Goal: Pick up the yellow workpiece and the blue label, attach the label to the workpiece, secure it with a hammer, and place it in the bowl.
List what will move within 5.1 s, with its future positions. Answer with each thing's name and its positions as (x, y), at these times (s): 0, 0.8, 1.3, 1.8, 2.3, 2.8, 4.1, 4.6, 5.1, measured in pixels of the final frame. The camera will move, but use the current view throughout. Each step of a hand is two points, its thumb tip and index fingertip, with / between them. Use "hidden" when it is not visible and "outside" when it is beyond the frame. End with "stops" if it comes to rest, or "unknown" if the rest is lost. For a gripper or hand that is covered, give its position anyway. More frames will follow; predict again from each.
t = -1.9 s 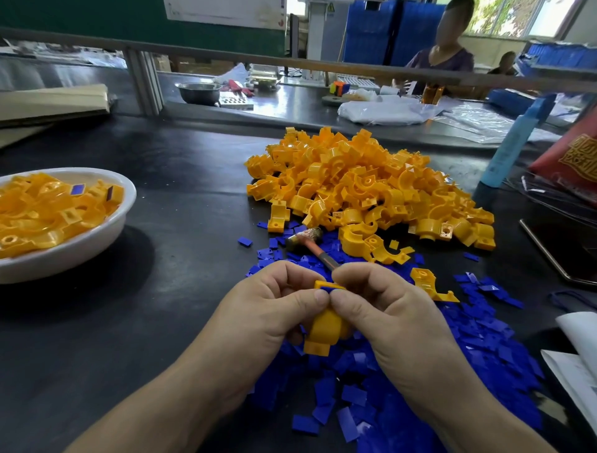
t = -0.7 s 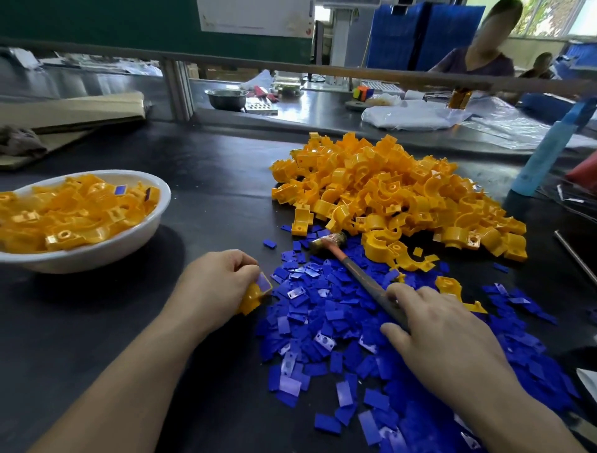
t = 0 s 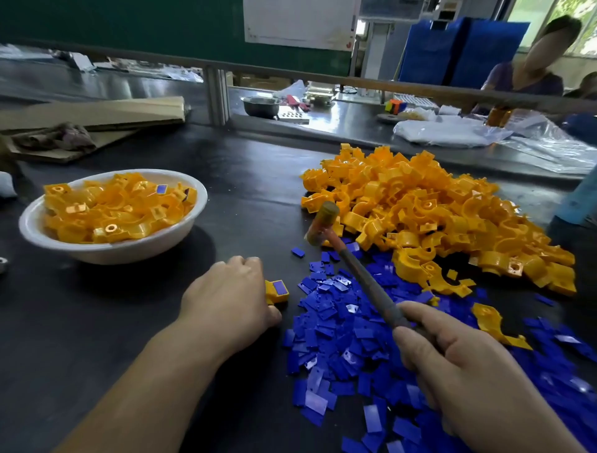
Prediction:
small hammer: (366, 280) (332, 296) (339, 316) (369, 322) (392, 327) (411, 330) stops
yellow plastic pipe clamp: (410, 264) (410, 264) (410, 264) (410, 264) (410, 264) (410, 264) (433, 267) (344, 294) (349, 300)
left hand: (283, 308)/(259, 271) (281, 293)/(264, 278) (282, 291)/(266, 273) unknown
right hand: (390, 326)/(387, 312) (358, 334)/(351, 285) (380, 348)/(386, 340) unknown

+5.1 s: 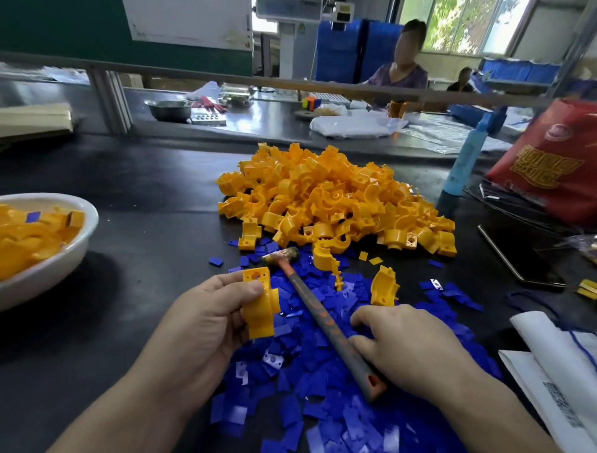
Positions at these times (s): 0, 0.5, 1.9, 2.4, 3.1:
yellow plastic pipe clamp: (259, 303) (285, 316) (308, 338) (307, 343) (215, 307)
small blue label: hidden hidden (308, 306) (309, 307) (223, 289)
left hand: (260, 291)/(261, 275) (286, 307)/(285, 287) (305, 319)/(311, 301) (302, 316)/(312, 302) (212, 277)/(220, 286)
right hand: (343, 330)/(347, 319) (346, 296)/(337, 306) (319, 310)/(303, 294) (318, 316)/(306, 300) (315, 321)/(318, 285)

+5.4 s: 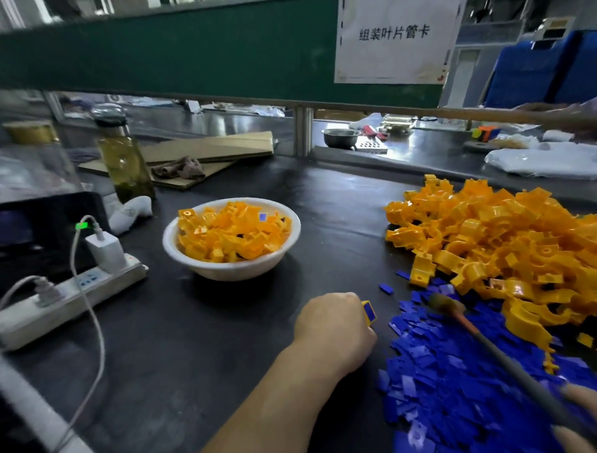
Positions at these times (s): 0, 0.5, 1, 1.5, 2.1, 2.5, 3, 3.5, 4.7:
yellow plastic pipe clamp: hidden hidden hidden outside (576, 407) (571, 396) (558, 385) (564, 415) (579, 444)
small blue label: hidden hidden hidden hidden hidden hidden outside (568, 386) (572, 397)

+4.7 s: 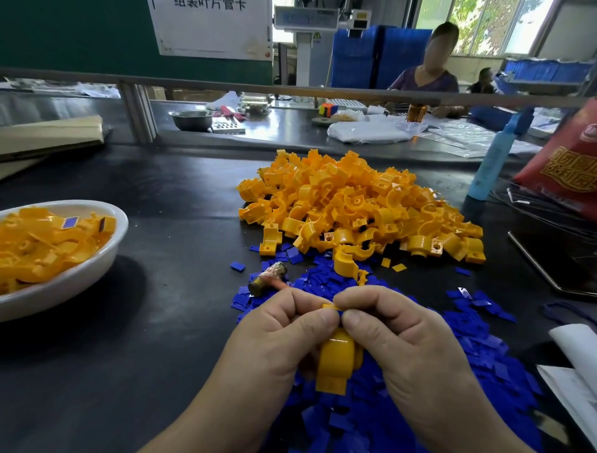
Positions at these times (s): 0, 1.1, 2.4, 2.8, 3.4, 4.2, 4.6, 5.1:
small hammer: (273, 280) (329, 288) (303, 302) (323, 311) (346, 320) stops
yellow plastic pipe clamp: (337, 355) (209, 312) (213, 313) (131, 288) (34, 258) hidden hidden hidden
yellow plastic pipe clamp: (346, 263) (346, 263) (346, 263) (346, 263) (346, 263) (352, 265) (350, 276) (319, 321)
small blue label: (340, 317) (218, 309) (219, 309) (131, 284) (22, 254) hidden hidden hidden
left hand: (335, 317)/(338, 313) (226, 317)/(191, 303) (216, 318)/(191, 304) unknown
right hand: (355, 328)/(331, 298) (350, 314)/(341, 310) (323, 358)/(314, 332) unknown

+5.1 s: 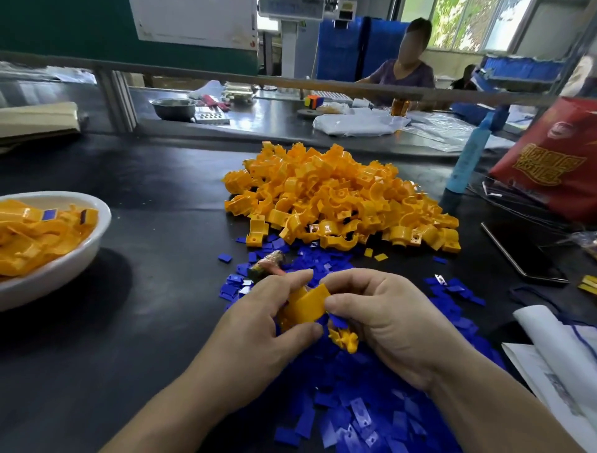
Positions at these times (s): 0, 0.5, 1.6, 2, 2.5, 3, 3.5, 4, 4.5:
yellow plastic pipe clamp: (304, 306) (294, 327) (284, 307) (284, 304) (288, 300) (286, 324) (296, 305) stops
small blue label: hidden hidden hidden hidden hidden (335, 299) (319, 302) (301, 325) hidden
yellow plastic sprue scrap: (343, 338) (343, 338) (531, 246) outside outside outside hidden hidden hidden
left hand: (329, 328)/(323, 263) (321, 313)/(308, 287) (311, 308)/(296, 283) (315, 309)/(299, 280) (323, 315)/(299, 272) (292, 287)/(302, 276) (285, 295)/(290, 274) (282, 282)/(289, 271) (281, 278)/(292, 270)
right hand: (320, 305)/(315, 290) (320, 291)/(320, 271) (523, 247)/(503, 240) (376, 255)/(357, 261) (317, 318)/(301, 298) (334, 298)/(321, 288) (323, 307)/(316, 298) (301, 329)/(294, 325) (309, 323)/(312, 316)

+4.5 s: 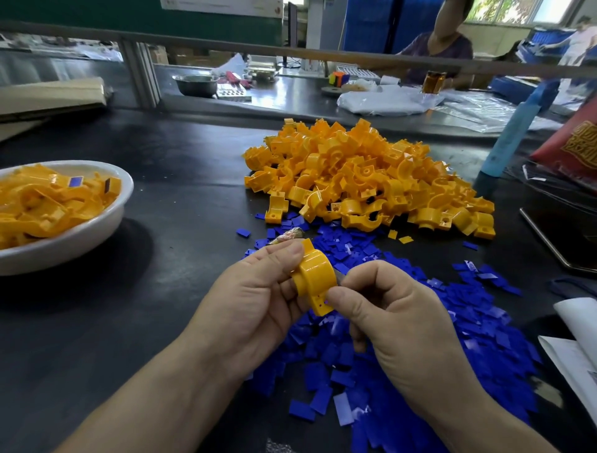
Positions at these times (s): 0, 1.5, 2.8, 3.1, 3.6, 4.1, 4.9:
small hammer: (291, 236) (291, 236) (291, 236) (291, 236) (331, 271) (286, 274) (271, 276)
yellow plastic pipe clamp: (315, 276) (320, 284) (343, 295) (282, 244) (222, 276) (215, 272) (215, 271)
small blue label: hidden hidden hidden (298, 234) (234, 268) (222, 264) (221, 265)
left hand: (301, 250)/(312, 245) (314, 257)/(319, 250) (351, 315)/(361, 254) (288, 263)/(283, 225) (232, 287)/(215, 267) (223, 276)/(202, 255) (222, 275)/(200, 264)
right hand: (330, 297)/(333, 291) (316, 313)/(319, 294) (364, 276)/(340, 263) (367, 268)/(361, 253) (348, 288)/(347, 282) (316, 306)/(311, 296) (290, 307)/(282, 269)

